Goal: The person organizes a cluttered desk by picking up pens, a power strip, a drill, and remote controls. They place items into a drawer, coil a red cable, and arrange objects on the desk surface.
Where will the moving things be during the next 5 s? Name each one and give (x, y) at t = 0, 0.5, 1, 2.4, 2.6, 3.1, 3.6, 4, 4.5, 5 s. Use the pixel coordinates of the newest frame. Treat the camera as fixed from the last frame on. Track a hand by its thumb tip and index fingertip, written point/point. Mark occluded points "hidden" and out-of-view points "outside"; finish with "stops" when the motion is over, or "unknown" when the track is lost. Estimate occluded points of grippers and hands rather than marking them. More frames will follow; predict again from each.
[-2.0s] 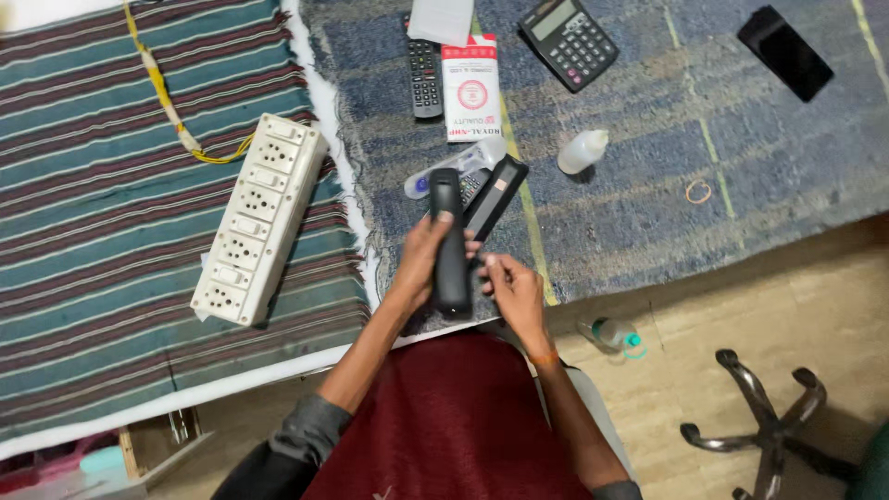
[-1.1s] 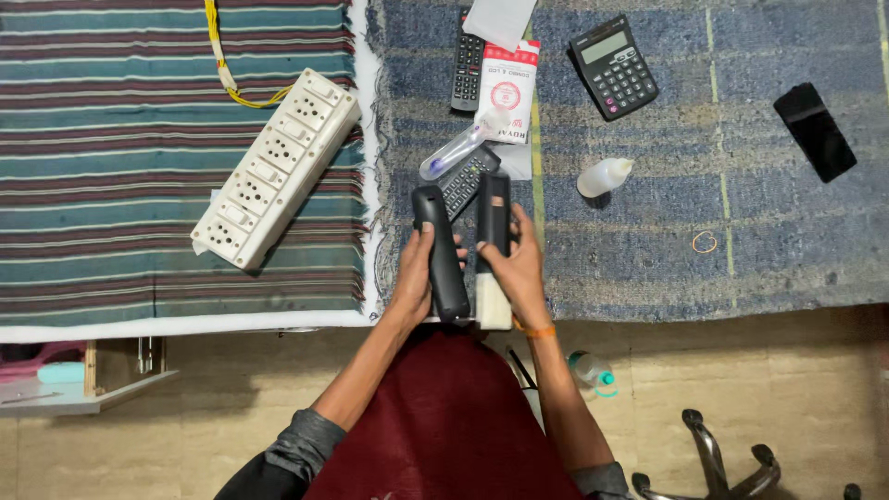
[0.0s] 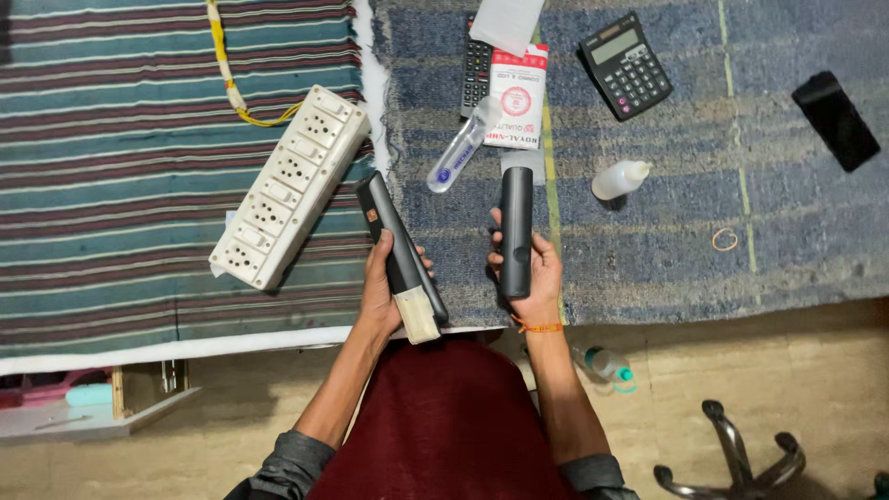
black remote with rounded back: (414, 258) (418, 242) (426, 242) (429, 253) (430, 251) (424, 249) (428, 252) (430, 253) (434, 212) hidden
black-handled paintbrush: (399, 258) (402, 242) (416, 240) (417, 248) (419, 247) (413, 245) (416, 246) (418, 246) (441, 239) (424, 255)
black TV remote with colored buttons: (517, 233) (518, 249) (498, 255) (495, 269) (491, 272) (486, 270) (486, 273) (486, 273) (486, 272) (473, 274)
left hand: (384, 232)/(406, 243) (396, 220)/(411, 231) (413, 220)/(422, 231) (422, 228)/(429, 237) (423, 228)/(431, 235) (421, 228)/(426, 236) (424, 230)/(429, 236) (425, 231)/(432, 237) (467, 251)/(429, 200) (479, 209)/(487, 214)
right hand: (536, 234)/(509, 208) (543, 255)/(527, 234) (506, 267)/(512, 241) (499, 275)/(512, 253) (486, 278)/(507, 257) (490, 274)/(507, 256) (482, 277)/(503, 257) (491, 275)/(505, 258) (490, 272)/(498, 259) (472, 280)/(483, 258)

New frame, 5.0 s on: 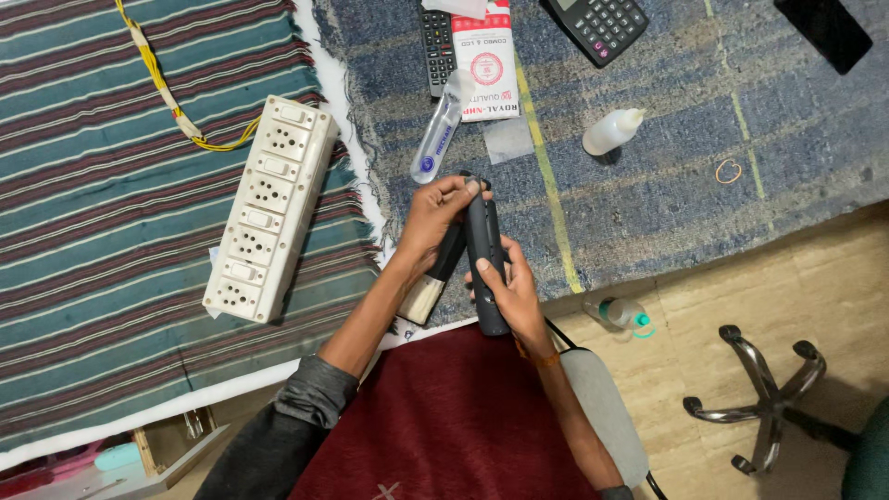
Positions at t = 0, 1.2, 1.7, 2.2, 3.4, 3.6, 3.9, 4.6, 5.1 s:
black TV remote with colored buttons: (486, 264) (487, 264) (482, 259) (482, 260) (507, 241) (496, 239) (489, 242) stops
clear plastic pouch with blue logo: (442, 128) (442, 128) (442, 128) (442, 128) (442, 128) (442, 128) (447, 116) (444, 182) (451, 213)
left hand: (472, 188)/(481, 191) (478, 192)/(484, 196) (482, 194)/(481, 179) (486, 199)/(489, 183) (467, 226)/(448, 190) (441, 203)/(418, 176) (456, 137)/(423, 105) (458, 184)/(444, 127) (450, 209)/(473, 160)
right hand: (479, 262)/(486, 236) (478, 260)/(484, 236) (486, 255)/(484, 232) (483, 256)/(486, 231) (509, 234)/(518, 207) (487, 251)/(509, 211) (487, 235)/(502, 209) (462, 178)/(453, 154) (468, 209)/(469, 198)

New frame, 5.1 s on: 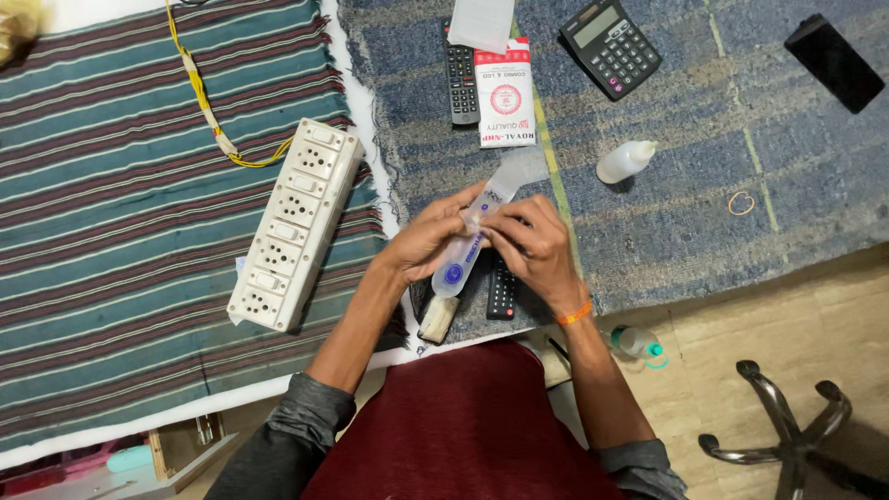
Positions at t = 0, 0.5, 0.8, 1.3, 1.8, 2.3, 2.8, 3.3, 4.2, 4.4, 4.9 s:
clear plastic pouch with blue logo: (472, 233) (505, 244) (523, 264) (637, 279) (716, 278) (762, 223) (850, 187) outside outside outside outside
left hand: (470, 230)/(493, 184) (483, 259)/(514, 217) (509, 280)/(534, 256) (614, 292)/(638, 274) (690, 287)/(708, 272) (730, 238)/(750, 224) (820, 208)/(825, 187) (865, 195)/(867, 174) (878, 163)/(869, 171) outside outside
right hand: (487, 231)/(489, 220) (565, 225)/(568, 224) (601, 286)/(595, 275) (730, 321)/(731, 309) (822, 324)/(815, 313) (880, 311)/(863, 309) (847, 257)/(841, 254) (856, 248)/(858, 239) outside outside outside

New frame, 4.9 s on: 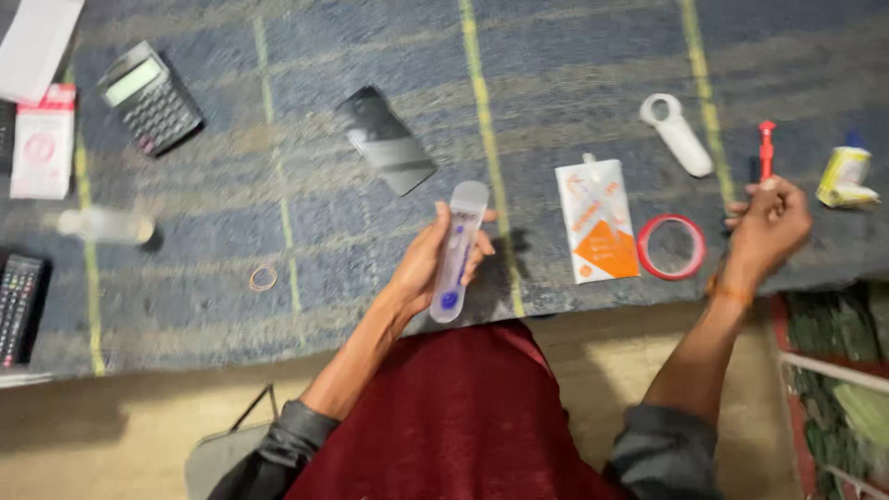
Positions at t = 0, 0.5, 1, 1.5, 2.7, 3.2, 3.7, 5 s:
clear plastic pouch with blue logo: (458, 251) (448, 252) (466, 259) (458, 254) (453, 273) (473, 261) (506, 238) (483, 247)
small red screwdriver: (767, 160) (535, 207) (483, 225) (457, 246) (447, 280) (455, 278) (490, 248) (467, 256)
left hand: (439, 204)/(491, 215) (444, 223)/(475, 227) (465, 234)/(500, 239) (458, 232)/(494, 236) (443, 224)/(468, 229) (466, 248)/(477, 247) (444, 249)/(458, 238) (450, 261)/(450, 244)
right hand: (768, 172)/(767, 172) (564, 200)/(576, 182) (503, 204)/(503, 189) (491, 198)/(489, 180) (479, 237)/(470, 238) (493, 243)/(493, 239) (545, 227)/(540, 225) (514, 250)/(517, 235)

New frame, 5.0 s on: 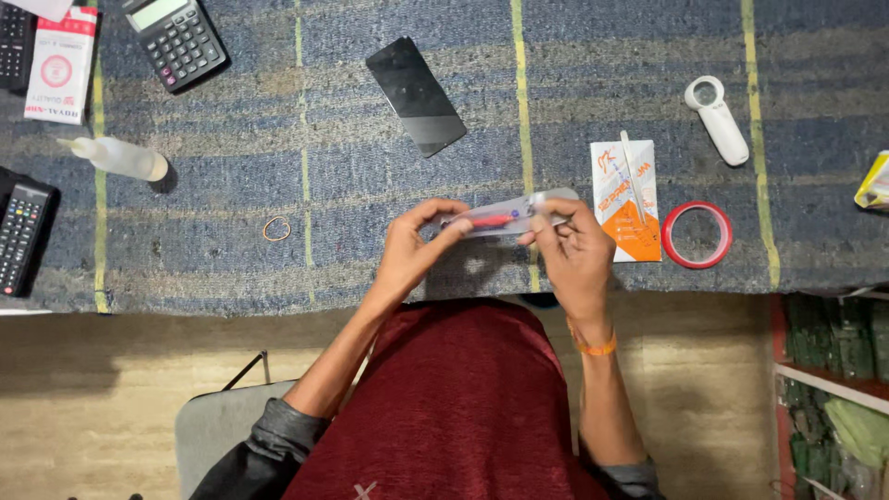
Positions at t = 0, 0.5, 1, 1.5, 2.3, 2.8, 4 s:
clear plastic pouch with blue logo: (503, 217) (481, 209) (347, 252) (136, 322) (169, 336) (133, 309) outside
small red screwdriver: (489, 219) (422, 240) (350, 263) (144, 340) (174, 344) (137, 315) outside
thin metal pry tool: (633, 176) (633, 176) (633, 176) (640, 168) (651, 157) (386, 85) hidden
left hand: (467, 228)/(467, 212) (474, 216)/(478, 206) (330, 245)/(341, 239) (113, 293)/(126, 291) (138, 301)/(169, 303) (101, 275)/(129, 271) outside
right hand: (535, 222)/(539, 207) (493, 218)/(495, 203) (357, 239)/(358, 228) (173, 253)/(171, 249) (657, 180)/(672, 168) (406, 106)/(416, 105) outside

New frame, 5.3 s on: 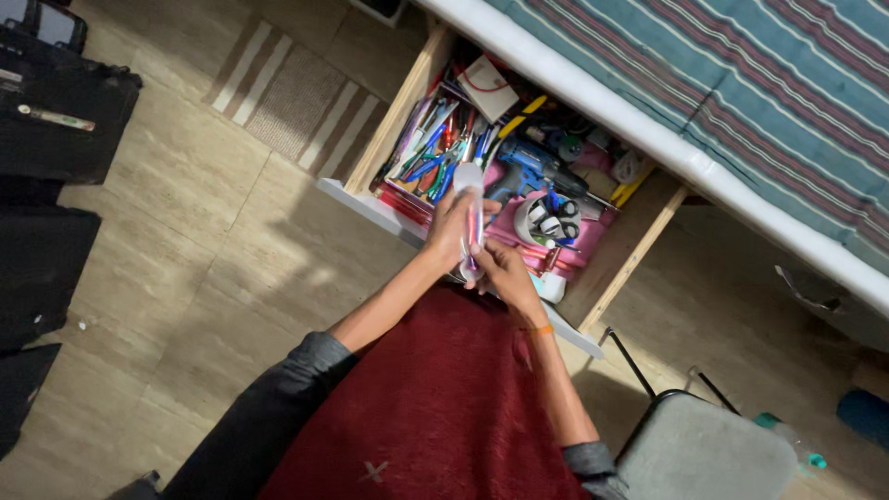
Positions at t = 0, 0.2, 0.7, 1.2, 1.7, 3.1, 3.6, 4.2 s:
clear plastic pouch with blue logo: (469, 219) (473, 191) (441, 92) hidden hidden hidden hidden hidden
small red screwdriver: (469, 226) (474, 198) hidden hidden hidden hidden hidden hidden
wooden tool drawer with white front: (507, 194) (504, 190) (501, 193) (501, 182) (503, 182) (485, 173) stops
small white plastic sleeve: outside outside outside outside outside outside (861, 172) hidden
left hand: (470, 189)/(481, 190) (449, 225)/(443, 222) (431, 251)/(422, 250) (473, 244)/(479, 237) outside (660, 323)/(643, 331) (607, 304)/(612, 298) (526, 247)/(526, 242)
right hand: (475, 247)/(471, 255) (466, 214)/(463, 228) (426, 101)/(439, 87) (477, 271)/(479, 257) (521, 287)/(526, 273) (838, 214)/(853, 201) (778, 184)/(819, 161) (581, 164)/(580, 153)

